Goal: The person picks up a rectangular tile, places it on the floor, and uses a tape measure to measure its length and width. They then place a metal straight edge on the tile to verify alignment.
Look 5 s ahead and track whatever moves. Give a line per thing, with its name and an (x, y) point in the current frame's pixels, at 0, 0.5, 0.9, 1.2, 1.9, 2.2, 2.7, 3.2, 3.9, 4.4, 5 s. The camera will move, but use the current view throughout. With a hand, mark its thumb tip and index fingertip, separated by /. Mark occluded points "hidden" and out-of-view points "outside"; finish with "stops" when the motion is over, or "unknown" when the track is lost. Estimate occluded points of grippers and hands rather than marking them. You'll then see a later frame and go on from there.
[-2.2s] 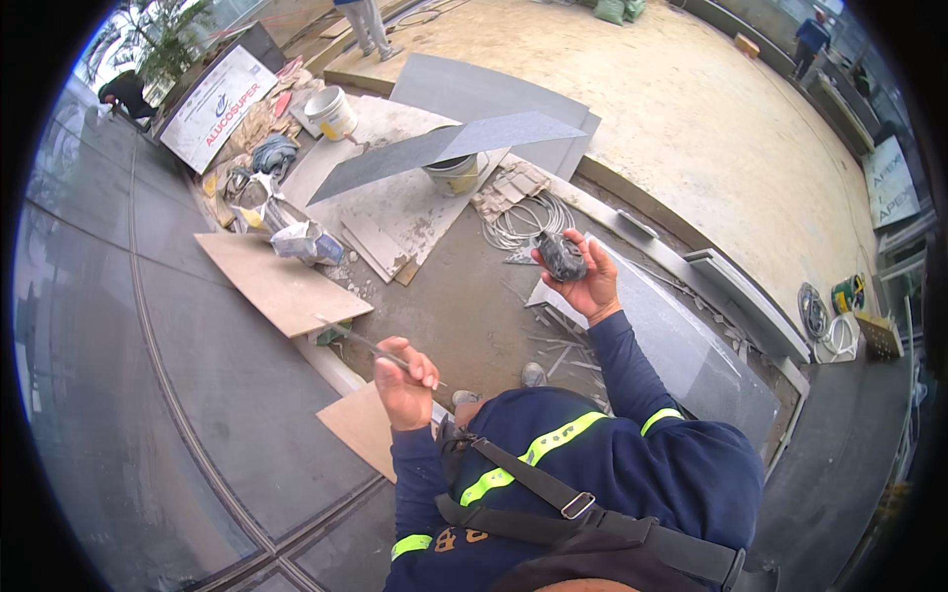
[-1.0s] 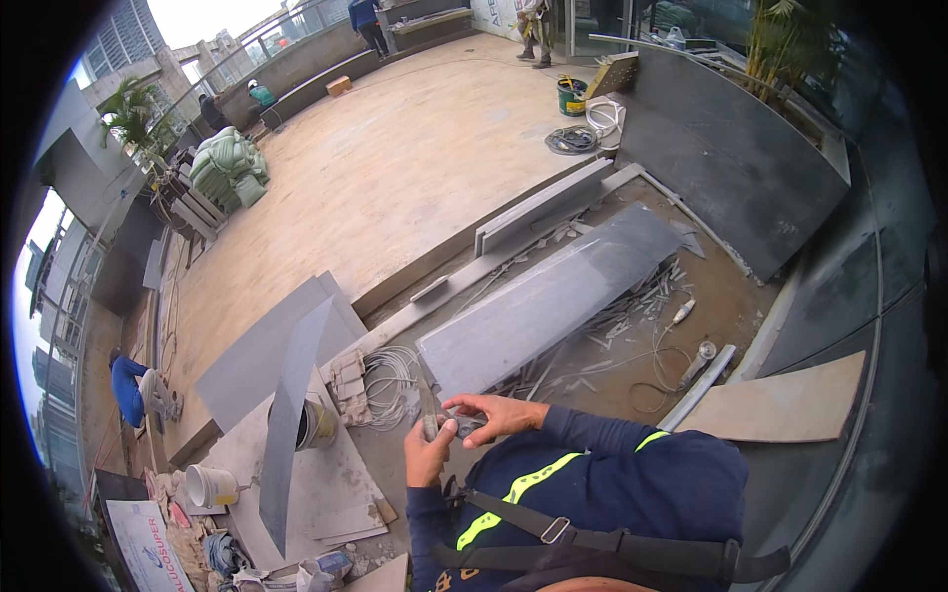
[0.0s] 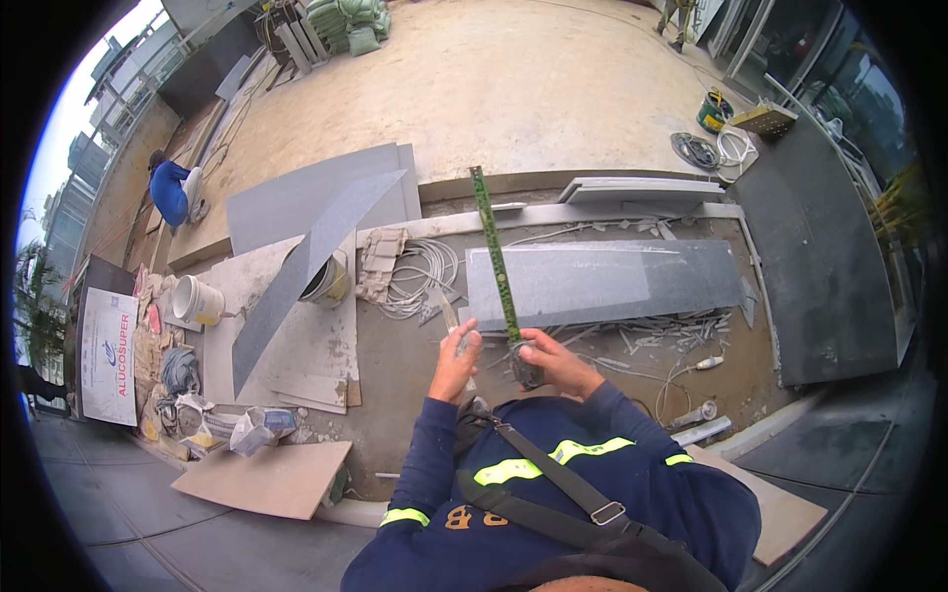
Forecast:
tape measure with green blade: (527, 367) (563, 342) (555, 345) (571, 363) (520, 394) (534, 390) (525, 371) (489, 352) (475, 342) stops
pointed metal knife: (452, 321) (529, 314) (530, 307) (542, 309) (560, 289) (542, 295) (524, 295) (486, 286) (470, 285) stops
left hand: (477, 333)/(474, 323) (544, 318)/(542, 309) (533, 324)/(537, 316) (555, 336)/(561, 331) (521, 383)/(523, 384) (538, 383)/(534, 387) (537, 363)/(516, 360) (497, 345)/(488, 345) (486, 338)/(472, 333) stops
right hand: (523, 350)/(514, 336) (557, 338)/(542, 314) (569, 302)/(554, 296) (546, 317)/(543, 333) (548, 312)/(549, 313) (537, 315)/(547, 324) (522, 312)/(529, 317) (489, 300)/(496, 303) (475, 296)/(481, 297) stops

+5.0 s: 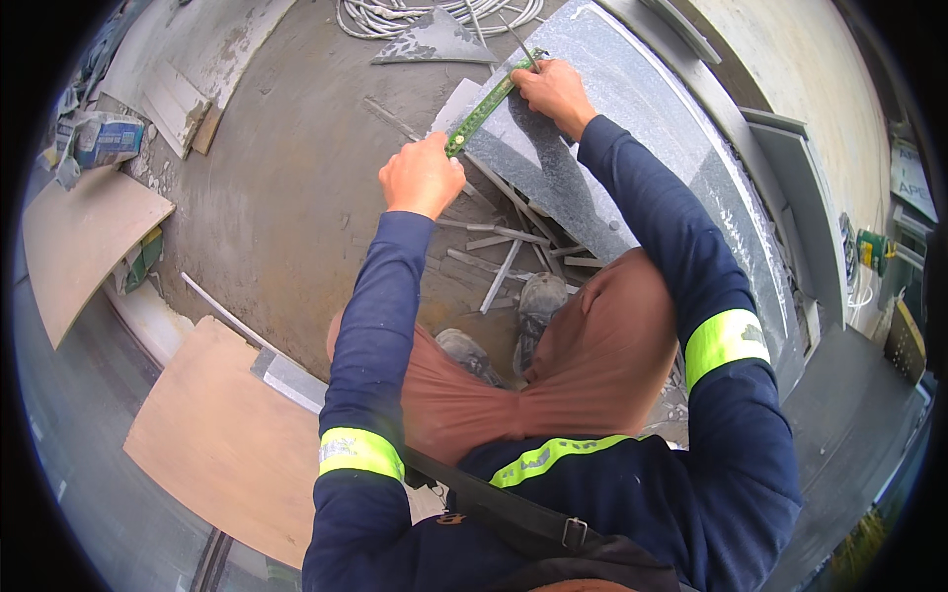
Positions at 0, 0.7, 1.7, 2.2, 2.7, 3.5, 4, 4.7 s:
tape measure with green blade: (441, 157) (433, 150) (436, 152) (435, 151) (437, 150) (438, 148) (442, 145) (424, 453)
pointed metal knife: (529, 56) (521, 61) (567, 64) (566, 60) (558, 57) (557, 54) (566, 53) (649, 452)
left hand: (452, 163)/(439, 148) (445, 158)/(434, 142) (445, 159)/(434, 145) (445, 159)/(433, 143) (443, 158)/(434, 145) (445, 157)/(435, 142) (449, 151)/(441, 139) (478, 428)/(423, 354)
right hand: (517, 74)/(523, 86) (506, 73)/(518, 94) (591, 78)/(575, 68) (592, 73)/(575, 66) (581, 68)/(572, 62) (576, 67)/(575, 67) (585, 64)/(583, 59) (639, 467)/(642, 458)

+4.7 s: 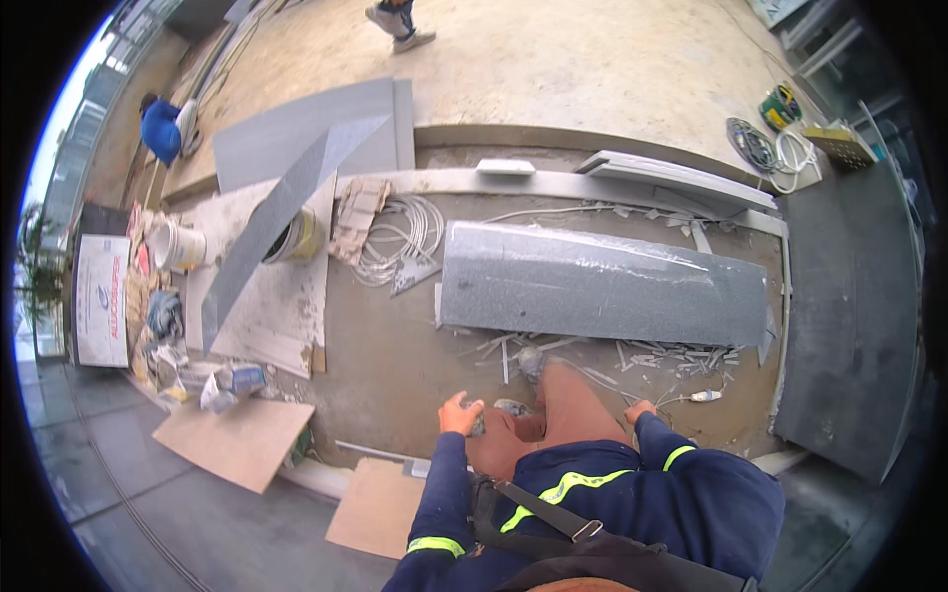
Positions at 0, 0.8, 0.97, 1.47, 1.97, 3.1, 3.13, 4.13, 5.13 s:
tape measure with green blade: (474, 423) (591, 432) (609, 446) (685, 442) (769, 417) (836, 340) (836, 338) (828, 356) (760, 355)
pointed metal knife: (631, 400) (623, 419) (647, 436) (739, 458) (802, 433) (856, 334) (857, 328) (846, 283) (794, 316)
left hand: (482, 403)/(461, 394) (579, 452)/(615, 417) (595, 455)/(627, 433) (673, 451)/(689, 432) (763, 425)/(767, 407) (839, 350)/(835, 337) (839, 346)/(835, 333) (833, 355)/(825, 351) (765, 348)/(758, 348)
right hand: (627, 410)/(632, 406) (599, 437)/(599, 436) (629, 447)/(626, 450) (730, 450)/(723, 457) (798, 425)/(794, 430) (850, 339)/(848, 345) (850, 333)/(848, 340) (841, 297)/(842, 298) (794, 327)/(794, 328)

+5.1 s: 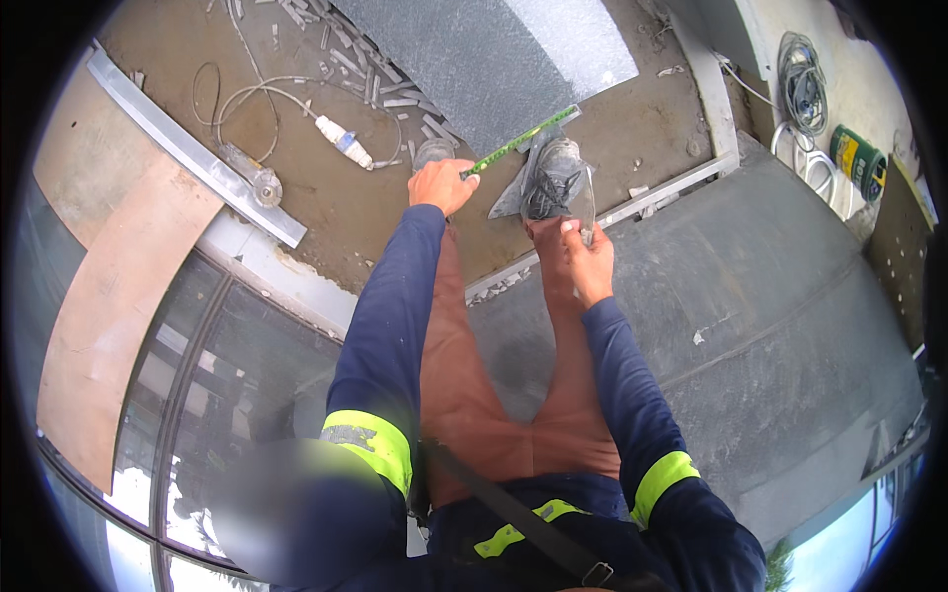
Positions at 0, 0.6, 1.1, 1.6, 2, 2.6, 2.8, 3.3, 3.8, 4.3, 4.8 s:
tape measure with green blade: (456, 178) (461, 167) (459, 166) (459, 167) (457, 167) (455, 167) (458, 165) (459, 164) (461, 163) (459, 165) (459, 217)
pointed metal knife: (588, 212) (587, 207) (590, 198) (603, 144) (584, 120) (578, 121) (579, 118) (579, 114) (580, 116) (607, 202) (623, 273)
left hand: (475, 180)/(469, 166) (476, 169)/(469, 159) (475, 167)/(470, 156) (474, 167)/(469, 155) (472, 168)/(466, 155) (471, 169)/(463, 156) (472, 167)/(466, 156) (473, 167)/(467, 156) (473, 167)/(467, 155) (471, 169)/(466, 158) (476, 221)/(470, 207)
right hand: (565, 224)/(566, 228) (566, 226)/(566, 229) (573, 218)/(578, 211) (606, 164)/(607, 144) (600, 146)/(594, 125) (592, 151)/(588, 136) (593, 146)/(593, 136) (594, 143)/(592, 132) (594, 139)/(594, 132) (596, 167)/(598, 166) (617, 286)/(624, 286)

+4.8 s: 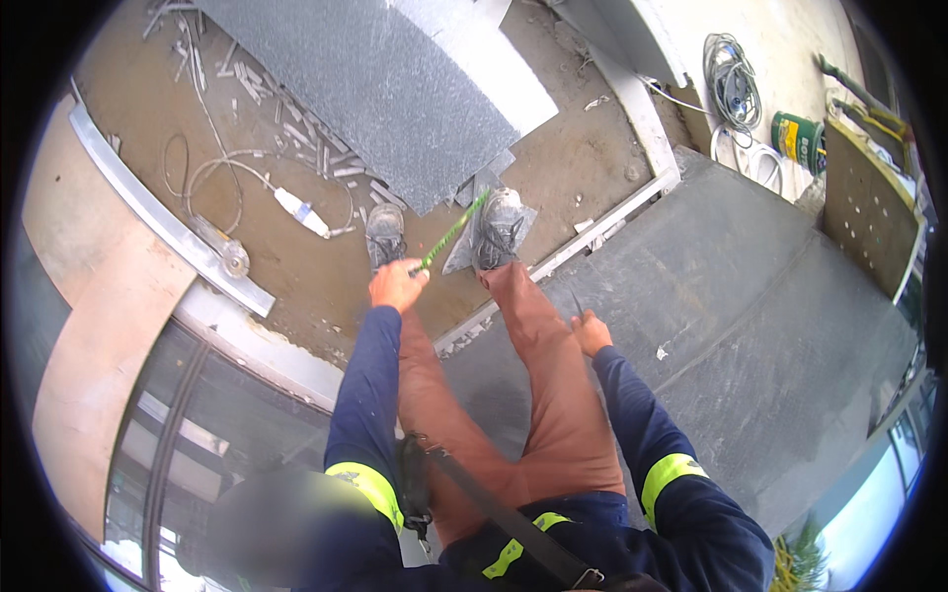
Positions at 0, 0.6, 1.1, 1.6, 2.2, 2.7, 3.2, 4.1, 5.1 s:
tape measure with green blade: (410, 274) (399, 326) (420, 356) (422, 350) (424, 348) (388, 364) (612, 529) (621, 571) (737, 510)
pointed metal knife: (578, 306) (529, 220) (514, 166) (512, 165) (580, 244) (550, 336) (648, 482) (664, 547) hidden
left hand: (426, 275)/(420, 263) (415, 323)/(407, 306) (432, 350)/(424, 336) (433, 345)/(425, 331) (432, 345)/(424, 331) (412, 363)/(409, 338) (579, 512)/(638, 459) outside/(624, 530) (616, 448)/(607, 397)
right hand: (574, 320)/(582, 319) (531, 236)/(536, 231) (527, 183)/(527, 178) (526, 181)/(526, 175) (568, 256)/(571, 254) (525, 360)/(531, 346) (612, 522)/(624, 468) (596, 585)/(658, 524) (739, 493)/(742, 487)

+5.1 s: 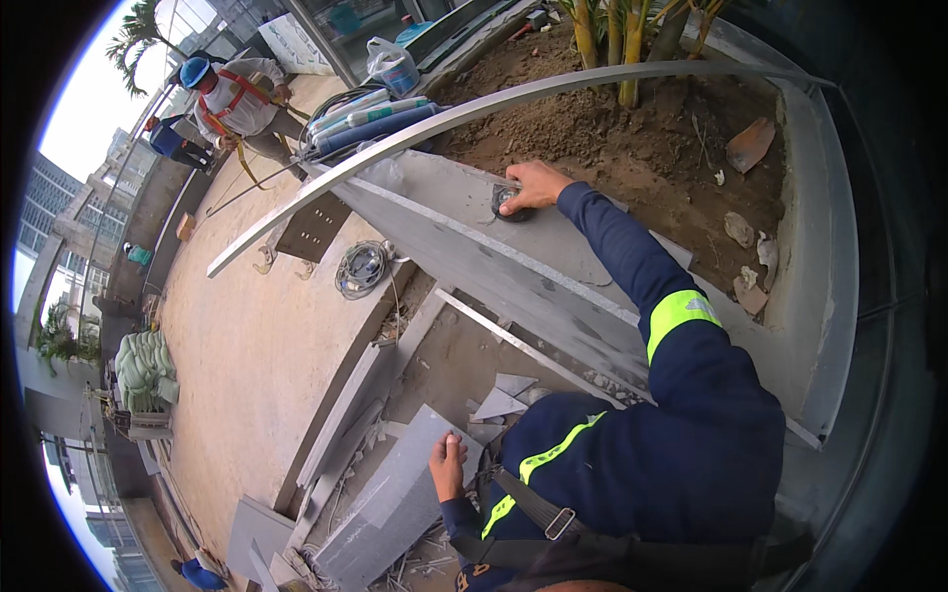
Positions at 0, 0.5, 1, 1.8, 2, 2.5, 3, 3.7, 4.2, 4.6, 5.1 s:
pointed metal knife: hidden hidden (546, 164) (560, 217) (645, 179) (676, 163) (510, 259) (432, 476) (411, 496) (394, 519) (385, 551)
long aluminium straight edge: (526, 90) (546, 87) (528, 123) (554, 239) (550, 270) (482, 321) (345, 376) (361, 550) (370, 551) (377, 560) (362, 577)
left hand: (451, 437)/(451, 431) (454, 448)/(450, 445) (425, 405)/(425, 397) (360, 353)/(378, 329) (381, 368)/(396, 349) (404, 380)/(418, 365) (344, 432)/(359, 398) (319, 554)/(325, 544) (330, 589)/(339, 581) (355, 586)/(361, 587) (357, 573)/(369, 578)
right hand: (507, 200)/(516, 174) (560, 73)/(588, 94) (539, 116)/(548, 122) (569, 252)/(571, 247) (676, 208)/(655, 180) (711, 182)/(688, 158) (549, 259)/(518, 245) (482, 511)/(432, 460) (423, 489)/(397, 483) (405, 512)/(385, 505) (395, 557)/(380, 547)

